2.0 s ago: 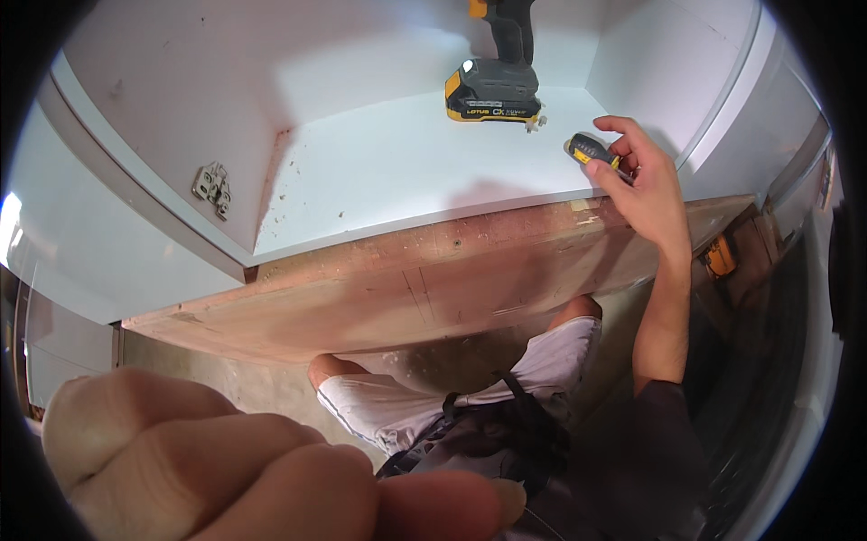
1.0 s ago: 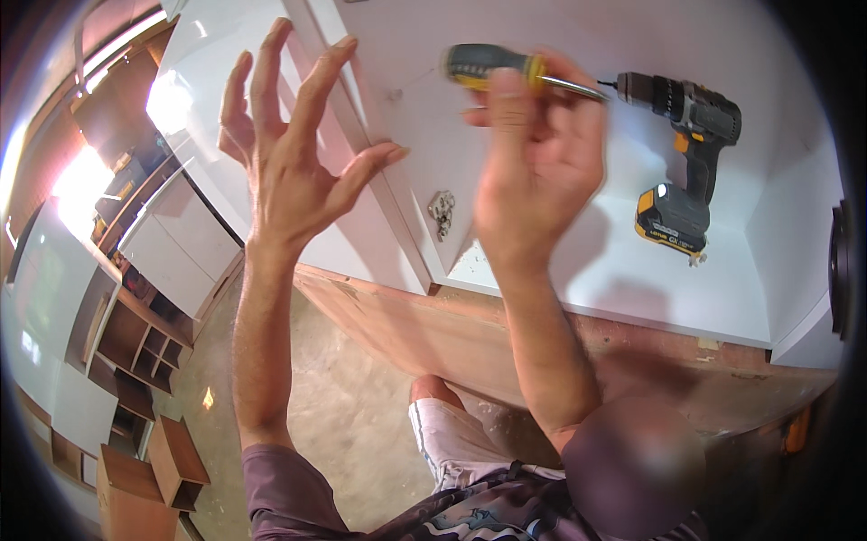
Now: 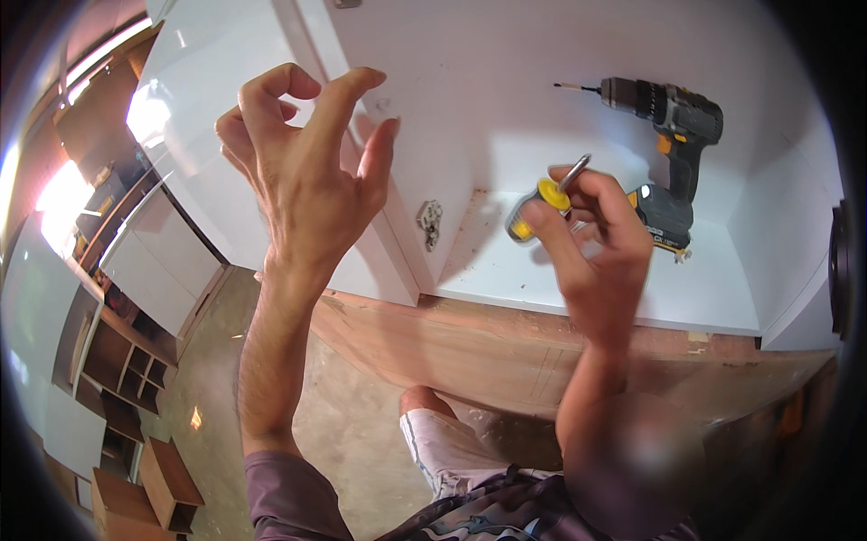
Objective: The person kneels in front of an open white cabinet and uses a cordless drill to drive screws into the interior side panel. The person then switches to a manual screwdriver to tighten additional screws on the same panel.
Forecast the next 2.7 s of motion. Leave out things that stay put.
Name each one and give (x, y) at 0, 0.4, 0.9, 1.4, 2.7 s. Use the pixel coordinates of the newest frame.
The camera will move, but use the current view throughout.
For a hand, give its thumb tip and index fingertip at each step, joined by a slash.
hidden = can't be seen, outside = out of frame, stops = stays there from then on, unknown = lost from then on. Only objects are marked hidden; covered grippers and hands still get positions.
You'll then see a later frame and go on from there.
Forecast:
stubby black and yellow screwdriver: (546, 200) (697, 266) (723, 285) (721, 271) (721, 271)
left hand: (387, 128)/(374, 80) (374, 115)/(380, 101) (376, 111)/(376, 99) (379, 121)/(381, 99) (366, 126)/(362, 87)
right hand: (546, 203)/(569, 176) (695, 260)/(702, 238) (727, 266)/(730, 264) (731, 238)/(745, 237) (496, 153)/(500, 150)

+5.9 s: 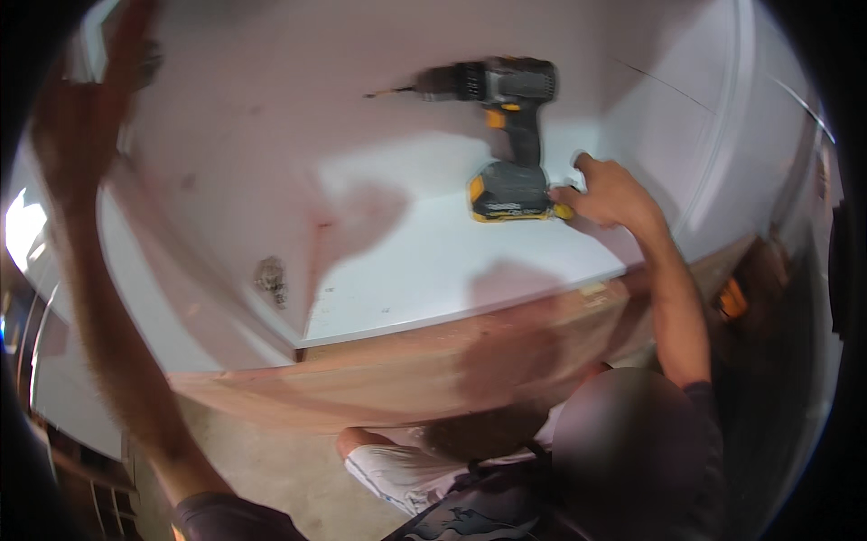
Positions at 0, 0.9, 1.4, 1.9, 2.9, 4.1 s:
stubby black and yellow screwdriver: (565, 207) (299, 94) (335, 76) (294, 89) (308, 79) (310, 86)
left hand: (157, 26)/outside (172, 52)/(198, 49) (166, 53)/(196, 47) (158, 60)/(190, 51) (147, 72)/(179, 61) (158, 75)/(187, 63)
right hand: (572, 184)/(586, 179) (305, 88)/(325, 76) (316, 77)/(336, 64) (307, 83)/(322, 73) (317, 77)/(335, 68) (323, 76)/(340, 68)

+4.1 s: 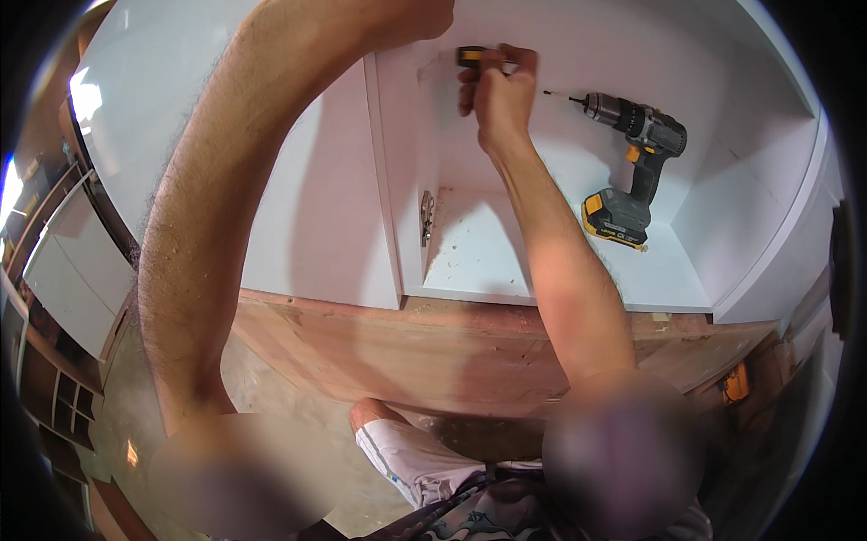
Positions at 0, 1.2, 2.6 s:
stubby black and yellow screwdriver: (481, 58) (547, 237) (549, 230)
right hand: (495, 55)/(507, 55) (553, 246)/(548, 221) (585, 273)/(583, 237)

